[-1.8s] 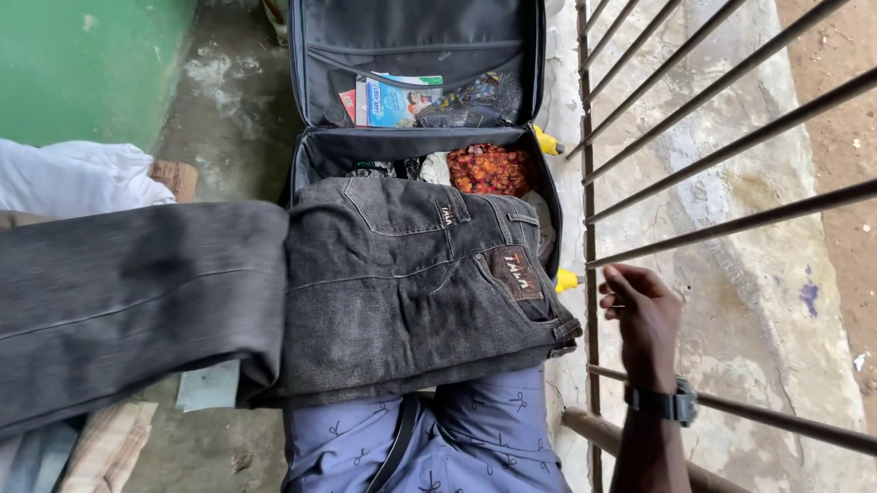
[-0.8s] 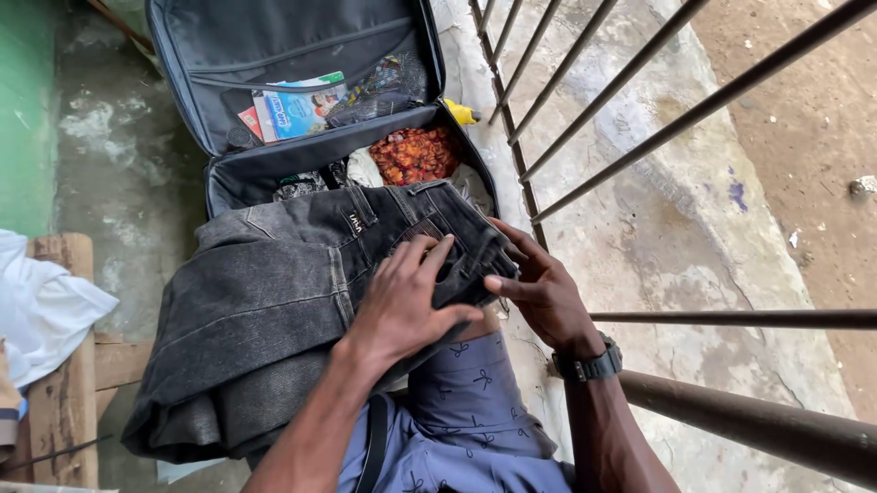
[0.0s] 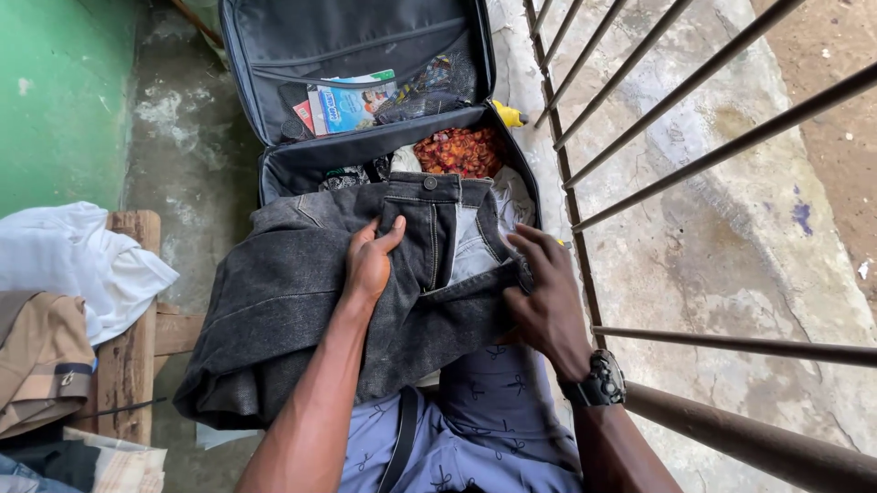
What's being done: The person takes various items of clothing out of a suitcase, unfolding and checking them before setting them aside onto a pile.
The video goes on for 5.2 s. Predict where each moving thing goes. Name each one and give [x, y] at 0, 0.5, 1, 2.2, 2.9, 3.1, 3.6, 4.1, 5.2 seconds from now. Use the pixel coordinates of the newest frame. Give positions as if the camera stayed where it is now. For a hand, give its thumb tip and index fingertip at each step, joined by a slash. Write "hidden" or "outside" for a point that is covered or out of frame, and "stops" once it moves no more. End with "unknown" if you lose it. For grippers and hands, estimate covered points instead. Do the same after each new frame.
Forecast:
left hand: [402, 219]/[412, 212] [429, 312]/[386, 231] [422, 297]/[397, 245] [419, 299]/[396, 219] [422, 303]/[420, 251] [438, 299]/[428, 262] [458, 281]/[458, 261] [498, 315]/[483, 269] [512, 315]/[510, 282]
right hand: [515, 291]/[508, 241] [467, 350]/[473, 334] [424, 299]/[447, 297] [470, 275]/[489, 267] [546, 285]/[550, 233] [519, 282]/[528, 229] [526, 263]/[528, 245] [545, 267]/[536, 254] [534, 269]/[536, 265]

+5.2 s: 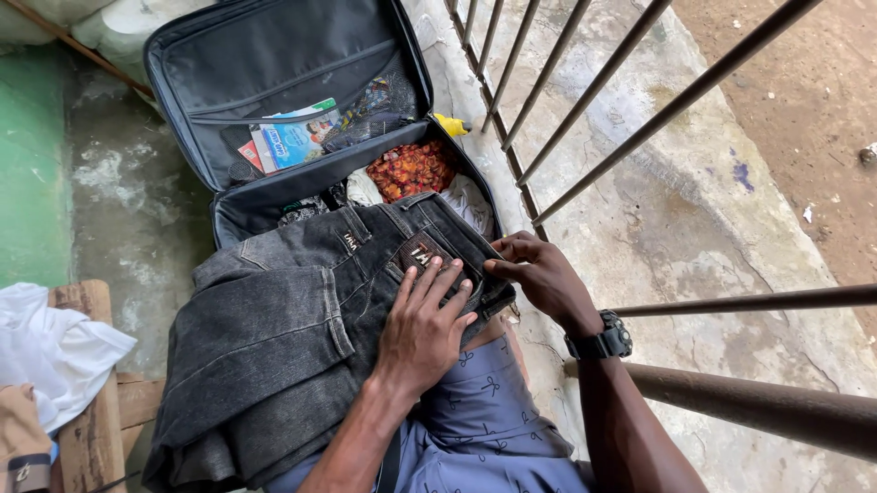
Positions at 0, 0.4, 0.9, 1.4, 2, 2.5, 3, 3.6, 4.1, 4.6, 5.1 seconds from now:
left hand: [473, 316]/[467, 285] [368, 249]/[369, 239] [421, 263]/[430, 252] [465, 297]/[454, 293] [460, 268]/[451, 283] [397, 314]/[390, 326] [375, 335]/[379, 323] [424, 312]/[422, 308] [479, 342]/[461, 307] [472, 339]/[457, 295] [487, 339]/[464, 293]
right hand: [488, 266]/[492, 262] [490, 284]/[491, 267] [489, 283]/[490, 261] [508, 287]/[508, 284] [481, 278]/[493, 255] [487, 245]/[487, 254] [506, 260]/[499, 253] [491, 263]/[504, 278] [481, 236]/[465, 226] [519, 253]/[511, 247] [485, 232]/[497, 256]

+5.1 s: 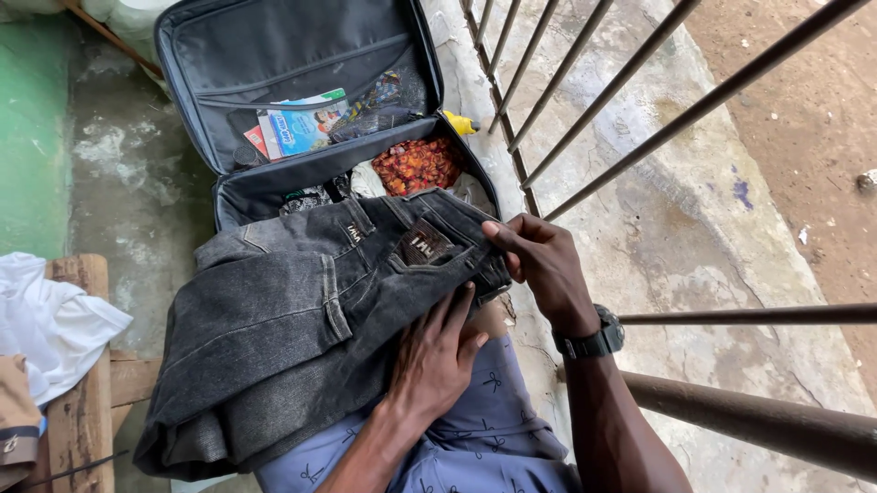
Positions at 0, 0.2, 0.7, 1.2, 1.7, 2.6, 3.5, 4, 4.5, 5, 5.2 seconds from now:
dark grey jeans: [326, 318] [323, 321] [329, 315] [355, 309] [338, 312] [349, 300] [354, 311] [385, 350] [386, 352] [278, 372] [307, 391]
left hand: [486, 332]/[467, 285] [483, 335]/[464, 297] [429, 321]/[413, 287] [336, 324]/[344, 314] [302, 373]/[292, 348] [248, 407]/[174, 383] [148, 370]/[153, 336] [219, 423]/[235, 399] [198, 397]/[196, 360] [156, 388]/[209, 366] [127, 413]/[168, 375]
right hand: [493, 226]/[502, 251] [492, 254]/[505, 262] [478, 256]/[481, 277] [516, 262]/[520, 273] [335, 274]/[360, 282] [437, 179]/[431, 184] [491, 204]/[502, 221] [500, 279]/[499, 287] [517, 266]/[507, 248] outside/[160, 405] outside/[206, 462]

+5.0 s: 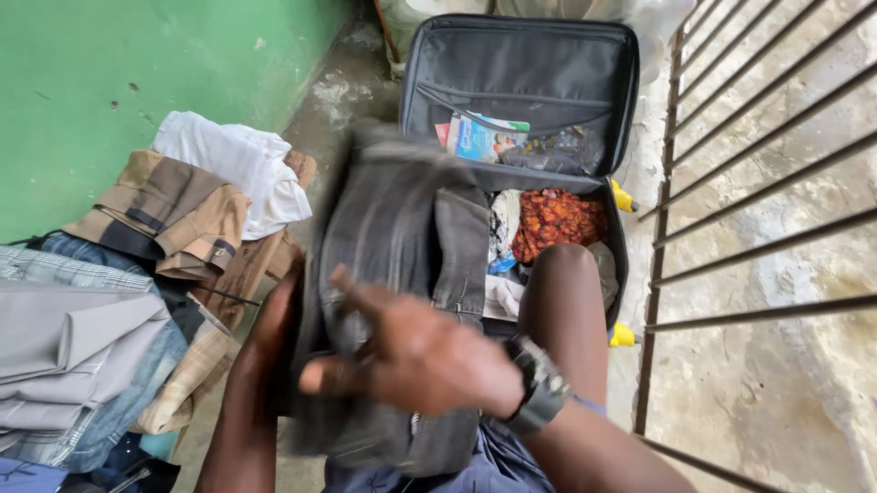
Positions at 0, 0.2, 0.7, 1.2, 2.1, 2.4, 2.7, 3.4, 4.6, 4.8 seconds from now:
dark grey jeans: [395, 301] [391, 334] [417, 327] [427, 269] [177, 263] [166, 259] [173, 252] stops
black and white patterned shirt with green circles: [502, 222] [502, 222] [502, 222] [502, 222] [502, 222] [502, 222] [502, 222] [502, 222] [465, 145] [484, 118]
left hand: [305, 261]/[340, 268] [278, 267]/[309, 257] [350, 325]/[357, 285] [343, 313]/[343, 248] [95, 294]/outside [120, 254]/outside [344, 174]/[297, 103] [413, 179]/[404, 162] [412, 138]/[414, 135] [411, 145]/[412, 144]
right hand: [333, 372]/[356, 267] [366, 384]/[353, 330] [472, 312]/[469, 300] [501, 287]/[486, 250] [523, 270]/[511, 270] [549, 286]/[535, 281] [599, 272]/[586, 269] [504, 303]/[511, 288] [482, 218]/[485, 212] [498, 188]/[499, 179]

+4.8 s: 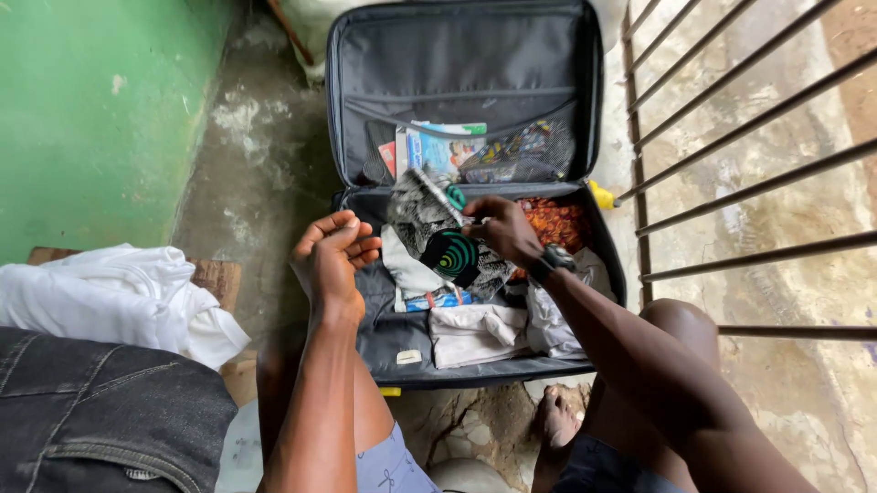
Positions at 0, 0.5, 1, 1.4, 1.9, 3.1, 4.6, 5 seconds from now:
black and white patterned shirt with green circles: [445, 236] [457, 325] [493, 384] [495, 383] [491, 347] [474, 343] [492, 348] [497, 347]
left hand: [350, 223]/[351, 217] [448, 287]/[477, 281] [449, 313]/[499, 327] [468, 337]/[505, 341] [441, 310]/[476, 292] [401, 329]/[431, 311] [382, 325]/[386, 312] [371, 317]/[367, 298]
right hand: [467, 230]/[465, 218] [506, 378]/[510, 290] [485, 408]/[507, 344] [510, 372]/[504, 349] [539, 333]/[526, 318] [541, 324]/[530, 317] [601, 336]/[604, 319] [612, 331]/[617, 313]

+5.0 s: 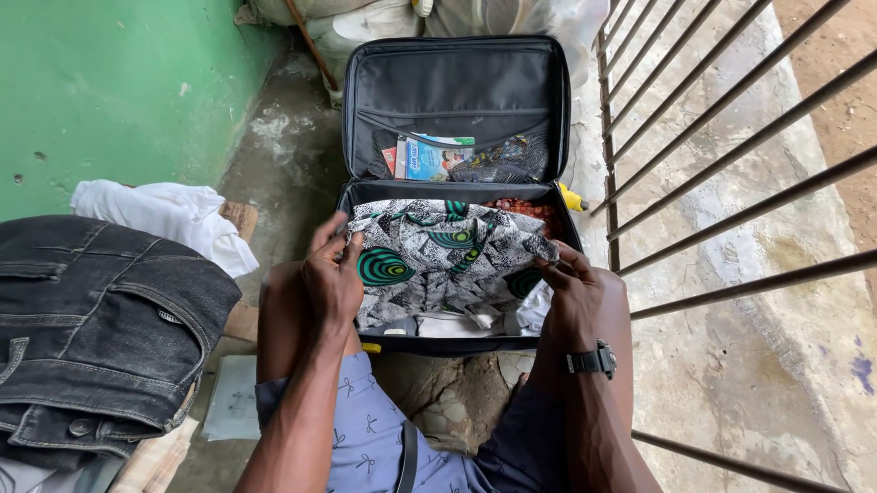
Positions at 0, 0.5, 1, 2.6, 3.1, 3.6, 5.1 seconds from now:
black and white patterned shirt with green circles: [449, 257] [449, 239] [449, 244] [428, 121] [439, 133] [438, 116] [429, 394]
left hand: [358, 235]/[357, 224] [346, 234]/[340, 224] [355, 167]/[326, 168] outside outside [76, 15]/[105, 10] [322, 275]/[289, 252]
right hand: [543, 260]/[547, 246] [552, 254]/[554, 245] [593, 216]/[572, 212] unknown

